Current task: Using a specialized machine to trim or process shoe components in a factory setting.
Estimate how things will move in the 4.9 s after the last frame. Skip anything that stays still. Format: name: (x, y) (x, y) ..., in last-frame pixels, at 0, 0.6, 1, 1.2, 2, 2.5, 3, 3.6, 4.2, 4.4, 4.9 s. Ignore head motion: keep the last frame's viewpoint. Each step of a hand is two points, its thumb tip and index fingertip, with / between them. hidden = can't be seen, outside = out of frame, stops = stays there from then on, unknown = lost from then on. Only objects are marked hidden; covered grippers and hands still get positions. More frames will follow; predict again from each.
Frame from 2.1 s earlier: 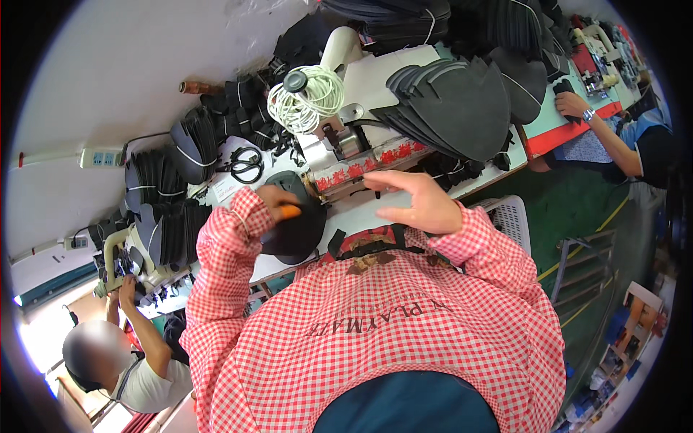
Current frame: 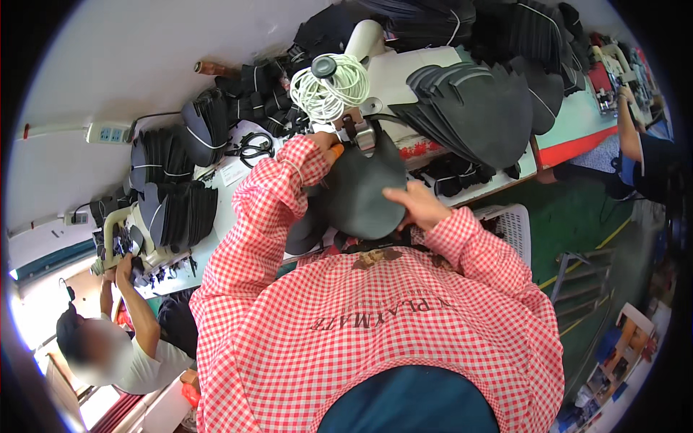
black leather shoe piece: (363, 191) (368, 187) (523, 97) (490, 114) (490, 114) hidden hidden hidden hidden hidden hidden
black leather shoe piece: (304, 231) (304, 231) (304, 231) (300, 208) (370, 185) (492, 114) (487, 115) (487, 115) hidden hidden hidden
black leather shoe piece: hidden hidden hidden hidden (312, 211) (312, 211) (304, 221) (366, 190) (490, 113) stops
black leather shoe piece: hidden hidden hidden hidden hidden hidden hidden (307, 223) (298, 204) (344, 221) (367, 184)
left hand: (335, 147)/(331, 145) (344, 142)/(339, 148) (272, 183)/(266, 175) (283, 188)/(275, 181) (342, 148)/(342, 151) (282, 184)/(270, 173) (311, 219)/(319, 210) (344, 146)/(339, 147) (277, 188)/(269, 180) (333, 213)/(339, 208) (339, 147)/(332, 146)
right hand: (383, 189)/(377, 190) (389, 202)/(380, 201) (542, 147)/(548, 122) (426, 193)/(421, 161) (384, 202)/(377, 202) (479, 157)/(489, 124) (398, 213)/(386, 175) (382, 204)/(374, 206) (453, 182)/(455, 146) (394, 224)/(379, 177) (391, 174)/(385, 173)

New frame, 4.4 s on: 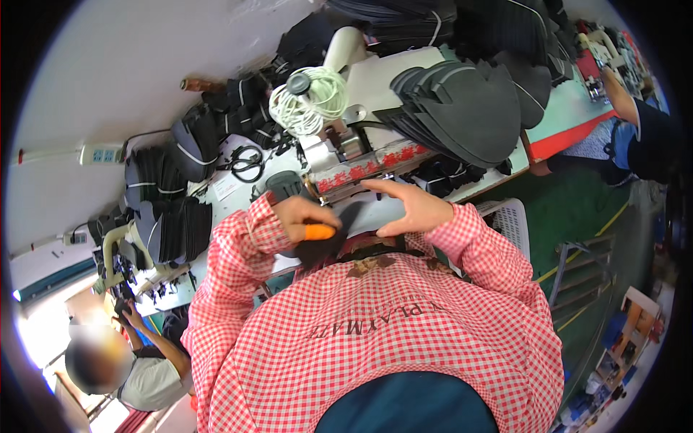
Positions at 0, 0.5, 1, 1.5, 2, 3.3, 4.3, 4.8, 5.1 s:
black leather shoe piece: (336, 231) (357, 191) (512, 135) (478, 116) (478, 116) hidden hidden hidden hidden
black leather shoe piece: hidden (298, 229) (298, 229) (342, 228) (360, 196) (478, 113) hidden hidden hidden
black leather shoe piece: hidden hidden hidden hidden (302, 230) (357, 195) (478, 112) (478, 112) hidden
black leather shoe piece: hidden hidden hidden hidden hidden (302, 235) (357, 192) (339, 193) (482, 93)
left hand: (324, 223)/(330, 218) (328, 156)/(321, 155) (275, 194)/(263, 183) (325, 215)/(331, 219) (332, 153)/(329, 158) (326, 160)/(321, 157) (324, 182)/(328, 185) (301, 159)/(303, 146) (304, 153)/(303, 152)
right hand: (386, 231)/(368, 185) (380, 181)/(375, 180) (495, 154)/(496, 125) (383, 217)/(366, 190) (383, 192)/(376, 190) (378, 190)/(371, 191) (380, 204)/(366, 189) (359, 212)/(353, 213) (468, 135)/(477, 110)

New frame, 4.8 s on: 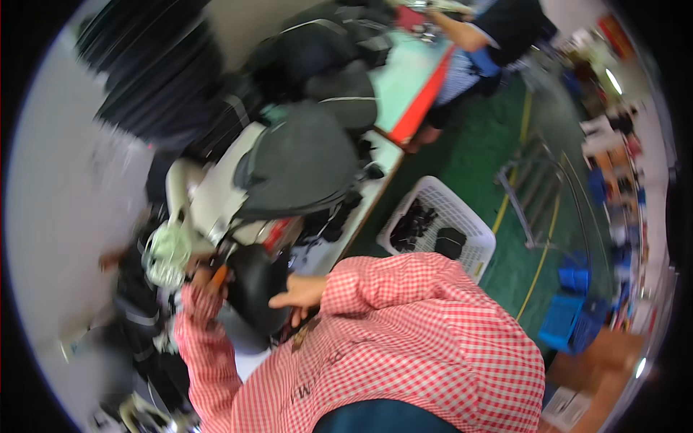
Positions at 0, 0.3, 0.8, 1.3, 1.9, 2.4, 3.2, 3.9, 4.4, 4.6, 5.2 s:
black leather shoe piece: (258, 287) (297, 140) (318, 149) (318, 149) (318, 149) (318, 149) hidden hidden hidden hidden hidden
black leather shoe piece: (250, 326) (250, 326) (267, 307) (276, 275) (268, 286) (264, 283) (310, 157) (310, 157) hidden hidden hidden
black leather shoe piece: hidden hidden hidden hidden (256, 336) (256, 336) (237, 321) (267, 281) (318, 151) stops
left hand: (215, 276)/(212, 263) (213, 272)/(212, 271) (250, 310)/(254, 307) (241, 299)/(241, 279) (237, 276)/(236, 276) (231, 269)/(230, 271) (229, 312)/(222, 308) (234, 256)/(238, 255) (220, 306)/(208, 303) (235, 311)/(228, 303) (239, 320)/(238, 314)
right hand: (273, 298)/(274, 298) (301, 188)/(291, 165) (285, 288)/(262, 257) (295, 277)/(288, 268) (286, 276)/(283, 277) (280, 269)/(276, 268) (307, 276)/(280, 250) (282, 284)/(283, 286) (312, 233)/(293, 208) (300, 287)/(276, 268) (301, 290)/(281, 271)

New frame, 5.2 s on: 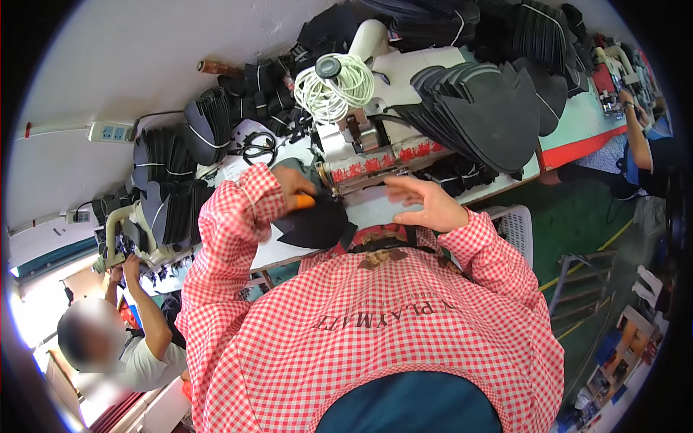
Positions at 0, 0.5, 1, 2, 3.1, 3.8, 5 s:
black leather shoe piece: (314, 222) (370, 187) (499, 116) (499, 116) hidden hidden hidden
black leather shoe piece: hidden (319, 230) (312, 211) (357, 201) (498, 107) (474, 104) hidden
black leather shoe piece: hidden hidden hidden hidden (302, 206) (340, 227) (505, 109)
left hand: (313, 203)/(313, 196) (344, 146)/(337, 147) (293, 196)/(280, 187) (332, 165)/(334, 161) (286, 198)/(273, 174) (310, 235)/(314, 228) (283, 178)/(271, 172)
right hand: (398, 217)/(389, 187) (392, 178)/(386, 178) (525, 156)/(524, 127) (395, 203)/(379, 190) (475, 140)/(491, 113) (379, 210)/(370, 182) (451, 174)/(454, 143)

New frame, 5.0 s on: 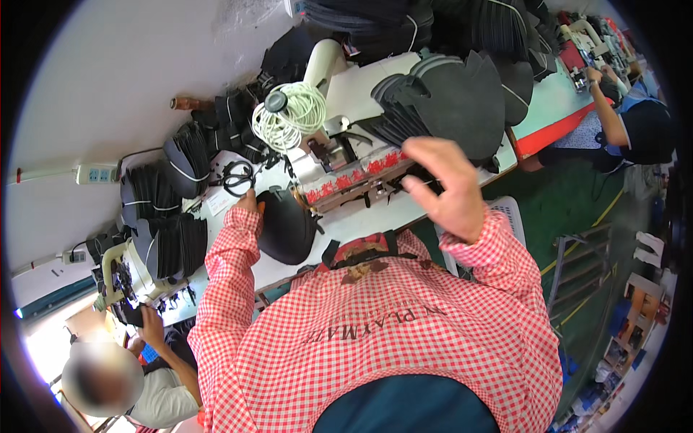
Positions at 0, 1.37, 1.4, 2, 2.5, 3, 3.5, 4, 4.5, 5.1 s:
black leather shoe piece: (286, 226) (456, 111) (456, 111) (456, 111) (456, 111) (456, 111) (456, 111) hidden hidden hidden
black leather shoe piece: hidden (292, 231) (297, 236) (298, 235) (291, 228) (347, 205) (347, 201) (459, 103) (458, 111) (458, 111)
black leather shoe piece: hidden hidden hidden hidden hidden (297, 249) (297, 249) (297, 249) (346, 204) (381, 161)
left hand: (264, 205)/(252, 200) (272, 206)/(265, 198) (279, 214)/(275, 209) (287, 233)/(267, 222) (274, 239)/(264, 217) (317, 193)/(318, 178) (314, 163)/(311, 162) (267, 209)/(255, 200) (315, 191)/(319, 190) (284, 162)/(280, 161)
right hand: (416, 182)/(413, 151) (415, 189)/(411, 158) (400, 206)/(392, 176) (377, 226)/(370, 206) (365, 234)/(359, 217) (367, 206)/(362, 201) (365, 204)/(360, 204) (480, 150)/(481, 118) (367, 204)/(358, 196) (406, 195)/(402, 186)

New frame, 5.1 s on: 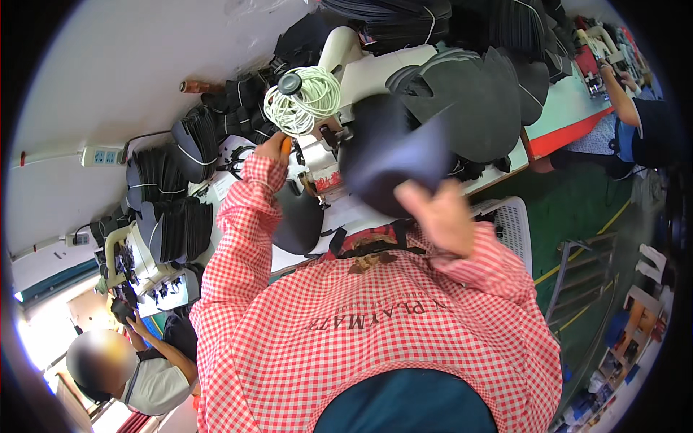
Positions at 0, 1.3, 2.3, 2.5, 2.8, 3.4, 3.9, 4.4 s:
black leather shoe piece: (395, 152) (468, 107) hidden hidden hidden hidden hidden hidden
black leather shoe piece: (297, 220) (362, 187) (473, 104) (473, 104) (473, 104) hidden hidden hidden
black leather shoe piece: hidden (301, 223) (352, 191) (347, 193) (354, 194) (473, 107) stops
black leather shoe piece: hidden hidden (300, 237) (300, 237) (300, 237) (298, 218) (357, 195) (360, 188)
left hand: (293, 148)/(290, 147) (310, 144)/(312, 151) (317, 163)/(318, 165) (314, 161)/(311, 162) (331, 148)/(330, 154) (284, 197)/(274, 184) (324, 174)/(326, 182) (323, 140)/(329, 150)
right hand: (419, 188)/(415, 179) (378, 211)/(373, 204) (370, 181)/(366, 179) (367, 179)/(362, 179) (372, 197)/(364, 198) (422, 191)/(417, 160) (376, 190)/(370, 186) (370, 212)/(364, 213)

